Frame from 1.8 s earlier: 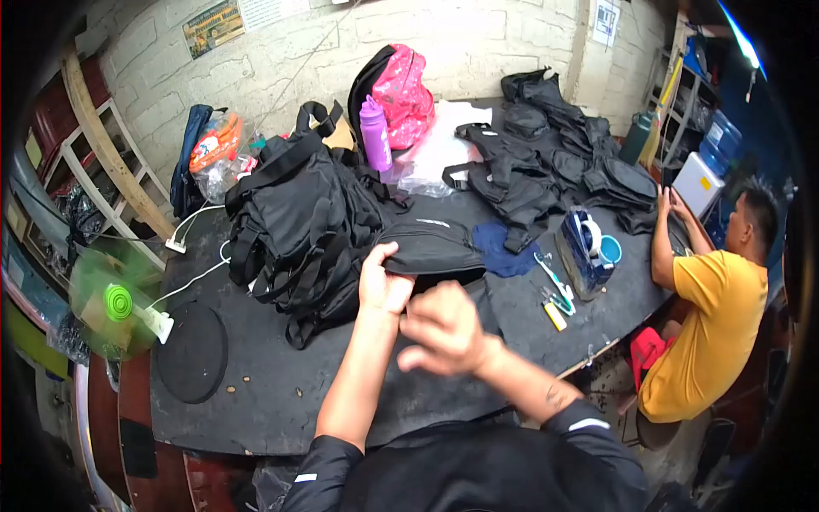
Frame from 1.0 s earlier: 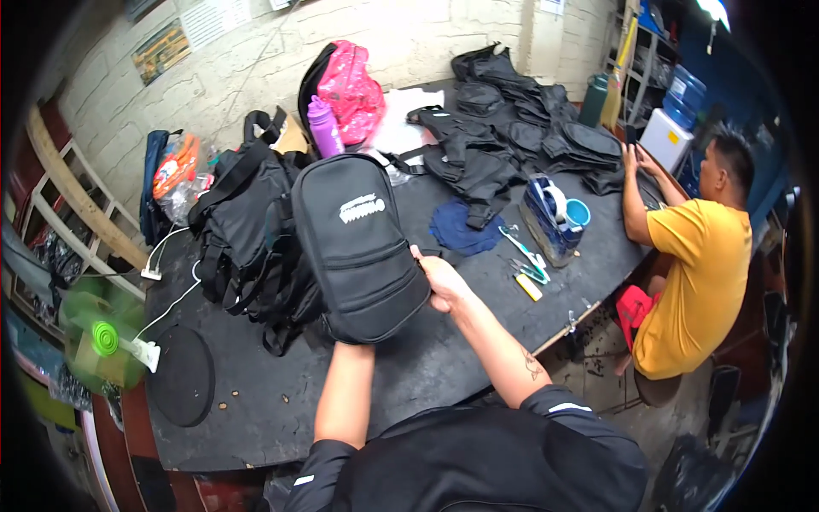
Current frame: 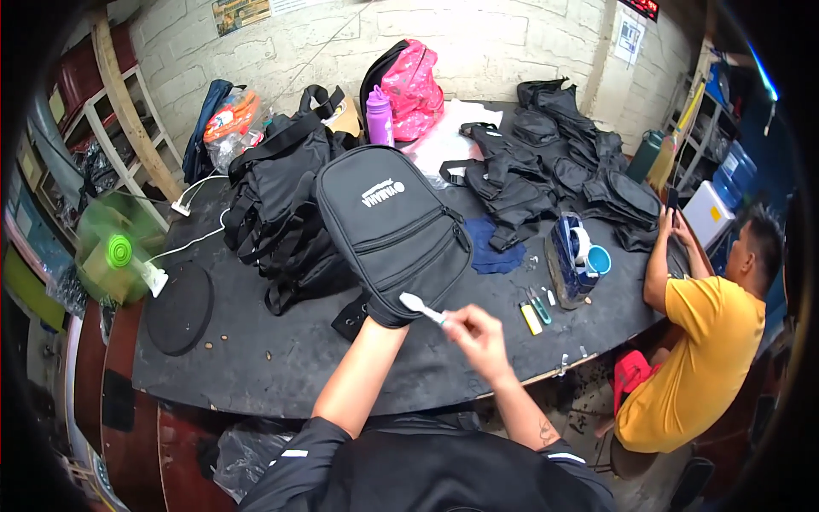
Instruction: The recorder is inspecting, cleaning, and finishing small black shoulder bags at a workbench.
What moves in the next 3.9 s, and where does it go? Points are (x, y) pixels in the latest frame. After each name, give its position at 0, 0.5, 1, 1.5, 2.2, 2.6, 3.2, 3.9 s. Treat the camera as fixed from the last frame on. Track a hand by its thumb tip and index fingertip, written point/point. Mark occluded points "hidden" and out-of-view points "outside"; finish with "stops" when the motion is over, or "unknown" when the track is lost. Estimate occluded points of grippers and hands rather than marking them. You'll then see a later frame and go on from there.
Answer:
black Yamaha shoulder bag: (393, 234) (431, 243) (402, 245) (401, 290) hidden hidden hidden hidden
white and teal toothbrush: (436, 316) (514, 313) (417, 326) (417, 200) (412, 206) (463, 257) (478, 309) (478, 309)
teal thread snips: (539, 307) (539, 307) (539, 307) (539, 307) (539, 307) (539, 307) (545, 303) (435, 256)
left hand: (382, 238)/(418, 218) (421, 252)/(456, 232) (384, 249)/(424, 231) unknown
right hand: (454, 316)/(454, 317) (496, 312)/(500, 319) (452, 318)/(461, 323) (462, 228)/(451, 222) (445, 229)/(439, 246) (486, 272)/(492, 267) (550, 310)/(557, 305) (429, 255)/(442, 252)

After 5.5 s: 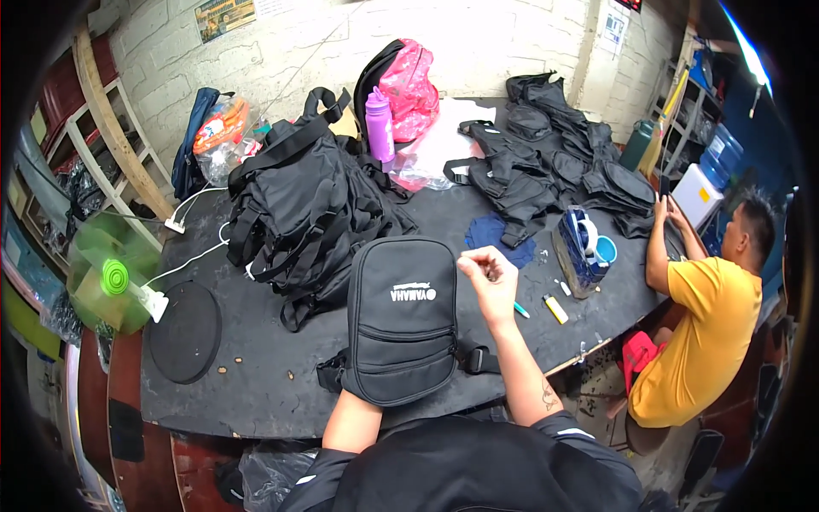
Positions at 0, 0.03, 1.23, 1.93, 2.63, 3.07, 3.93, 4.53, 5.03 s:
black Yamaha shoulder bag: hidden hidden hidden hidden hidden (407, 320) (403, 325) (399, 340) (397, 314)
teal thread snips: (484, 266) (483, 269) (492, 259) (462, 265) (466, 259) (465, 256) (490, 252) (469, 246) hidden
right hand: (463, 260)/(466, 262) (461, 261)/(466, 262) (477, 262)/(484, 248) (465, 274)/(458, 244) (471, 270)/(471, 255) (471, 271)/(473, 258) (468, 264)/(474, 242) (460, 259)/(448, 239) (475, 231)/(465, 258)

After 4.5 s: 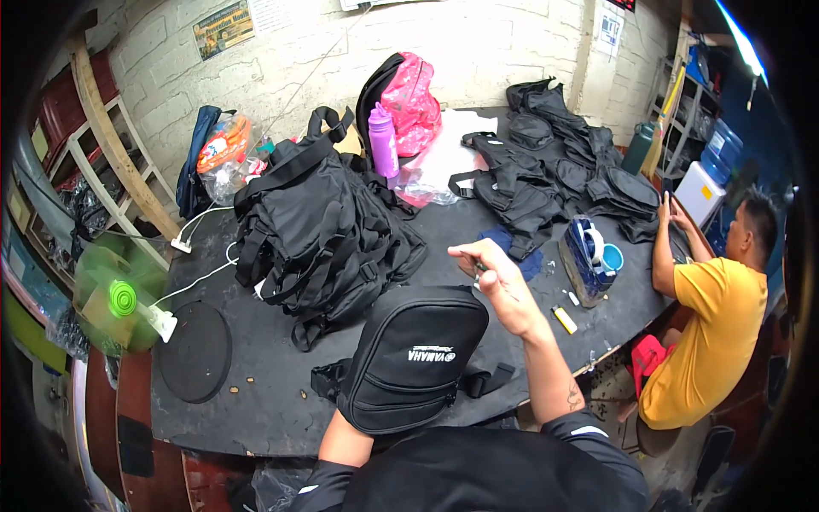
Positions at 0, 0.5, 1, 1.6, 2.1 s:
black Yamaha shoulder bag: (412, 358) (409, 333) (415, 346) (418, 345) (404, 354)
teal thread snips: (480, 268) hidden hidden (527, 324) (527, 324)
left hand: (402, 307)/(422, 277) (404, 325)/(427, 299) (399, 328)/(424, 305) (386, 323)/(411, 303) (378, 325)/(402, 308)
right hand: (471, 280)/(458, 259) (484, 247)/(474, 273) (487, 251)/(480, 266) (493, 272)/(457, 256) (499, 282)/(460, 274)

